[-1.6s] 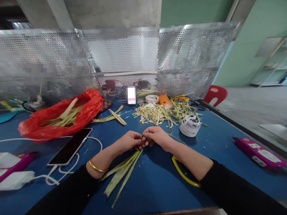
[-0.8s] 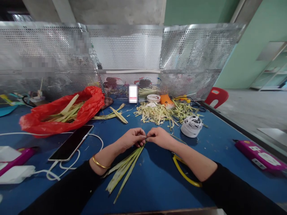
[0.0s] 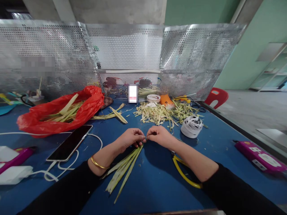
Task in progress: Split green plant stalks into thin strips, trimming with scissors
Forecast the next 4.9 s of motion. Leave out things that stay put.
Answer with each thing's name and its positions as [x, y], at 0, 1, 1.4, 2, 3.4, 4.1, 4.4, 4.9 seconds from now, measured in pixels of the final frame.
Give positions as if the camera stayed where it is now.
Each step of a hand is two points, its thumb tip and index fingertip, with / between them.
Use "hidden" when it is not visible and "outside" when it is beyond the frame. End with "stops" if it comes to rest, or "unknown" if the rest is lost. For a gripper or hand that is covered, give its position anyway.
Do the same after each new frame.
left hand: [147, 137]/[143, 138] [143, 136]/[146, 137] [146, 135]/[148, 135] [144, 131]/[142, 135] [145, 131]/[143, 134] [148, 138]/[144, 142] [147, 140]/[147, 143] [146, 132]/[144, 138]
right hand: [149, 137]/[147, 140] [147, 137]/[145, 134] [147, 138]/[144, 134] [147, 135]/[145, 130] [146, 134]/[146, 138] stops

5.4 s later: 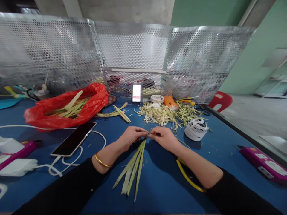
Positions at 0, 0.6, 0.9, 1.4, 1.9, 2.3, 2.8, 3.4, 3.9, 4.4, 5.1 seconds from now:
bunch of green leaf strips: [138, 155] [138, 155] [138, 157] [137, 159] [139, 157] [141, 156] [140, 155] [140, 151] [140, 155] [140, 153] [135, 150]
left hand: [149, 133]/[148, 135] [149, 137]/[147, 138] [145, 137]/[148, 138] [146, 135]/[146, 136] [148, 134]/[148, 136] [148, 133]/[147, 135] [148, 132]/[147, 135] [144, 130]/[144, 134] [148, 127]/[145, 132] [148, 129]/[146, 133] [152, 133]/[148, 134]
right hand: [149, 135]/[152, 139] [153, 135]/[148, 129] [152, 136]/[147, 134] [151, 136]/[147, 136] [151, 138]/[148, 137] [152, 131]/[152, 133] [151, 132]/[151, 133] [153, 127]/[156, 132] [151, 130]/[154, 135] [149, 132]/[151, 135] [154, 126]/[153, 129]

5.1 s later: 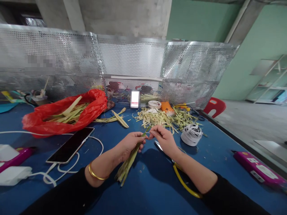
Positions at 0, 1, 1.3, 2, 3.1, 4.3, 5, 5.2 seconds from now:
bunch of green leaf strips: [133, 155] [122, 147] [122, 146] [126, 131] [127, 130] [127, 130] [125, 129] [131, 132]
red and yellow scissors: [175, 166] [177, 163] [174, 159] [155, 160] [155, 161] [151, 155] [161, 158] [169, 156]
left hand: [150, 139]/[146, 140] [142, 127]/[139, 130] [141, 127]/[138, 130] [136, 126]/[136, 127] [135, 126]/[136, 126] [136, 126]/[135, 128] [137, 123]/[135, 124] [148, 116]/[145, 118]
right hand: [152, 132]/[151, 135] [194, 172]/[184, 161] [187, 171]/[175, 153] [174, 150]/[143, 157] [170, 151]/[140, 155] [161, 146]/[138, 150] [162, 150]/[149, 152] [168, 161]/[168, 149]

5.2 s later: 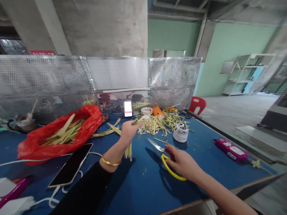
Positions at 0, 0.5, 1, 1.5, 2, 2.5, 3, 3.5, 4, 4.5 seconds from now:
bunch of green leaf strips: [130, 140] [134, 138] [130, 164] [140, 130] [141, 131] [148, 139] [143, 138] [148, 138] [147, 139] [149, 138]
left hand: [143, 124]/[140, 126] [138, 120]/[142, 123] [148, 144]/[149, 146] [144, 139]/[145, 137] [147, 140]/[147, 142] [151, 146]/[147, 152] [148, 143]/[146, 149] [153, 146]/[152, 151] [147, 138]/[147, 143] [152, 143]/[148, 142]
right hand: [166, 160]/[164, 149] [172, 152]/[171, 151] [147, 143]/[143, 144] [144, 143]/[147, 152] [143, 146]/[145, 152] [153, 131]/[154, 129] [161, 123]/[161, 126] [149, 134]/[151, 137] [151, 131]/[154, 137] [152, 131]/[153, 135]

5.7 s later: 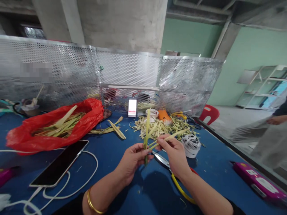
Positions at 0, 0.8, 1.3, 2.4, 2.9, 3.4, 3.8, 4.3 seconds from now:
bunch of green leaf strips: [148, 142] [151, 144] [149, 149] [145, 151] [146, 153] [148, 155] [145, 155] [146, 152]
left hand: [151, 150]/[148, 149] [154, 153]/[150, 153] [150, 149]/[150, 145] [151, 155]/[149, 151] [147, 153]/[150, 153] [154, 159]/[155, 154] [150, 149]/[151, 153] [149, 151]/[150, 147]
right hand: [159, 139]/[158, 140] [154, 147]/[154, 148] [153, 156]/[146, 155] [153, 148]/[151, 153] [154, 148]/[153, 152] [155, 146]/[154, 150] [155, 147]/[153, 150] [158, 143]/[154, 148]

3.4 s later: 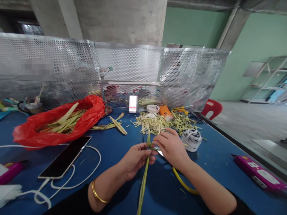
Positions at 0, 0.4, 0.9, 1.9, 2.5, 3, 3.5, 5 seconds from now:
bunch of green leaf strips: [149, 149] [146, 149] [146, 147] [150, 153] [143, 150] [139, 146] [145, 147] [143, 146]
left hand: [155, 152]/[155, 148] [150, 143]/[152, 147] [149, 145]/[151, 141] [157, 158]/[158, 156] [147, 141]/[148, 144] [142, 138]/[144, 138] [148, 142]/[149, 144] [143, 137]/[145, 136]
right hand: [155, 140]/[154, 144] [155, 141]/[153, 145] [159, 138]/[155, 142] [150, 146]/[150, 145] [147, 163]/[145, 163] [146, 166]/[141, 163] [152, 149]/[150, 148] [147, 152]/[149, 150]

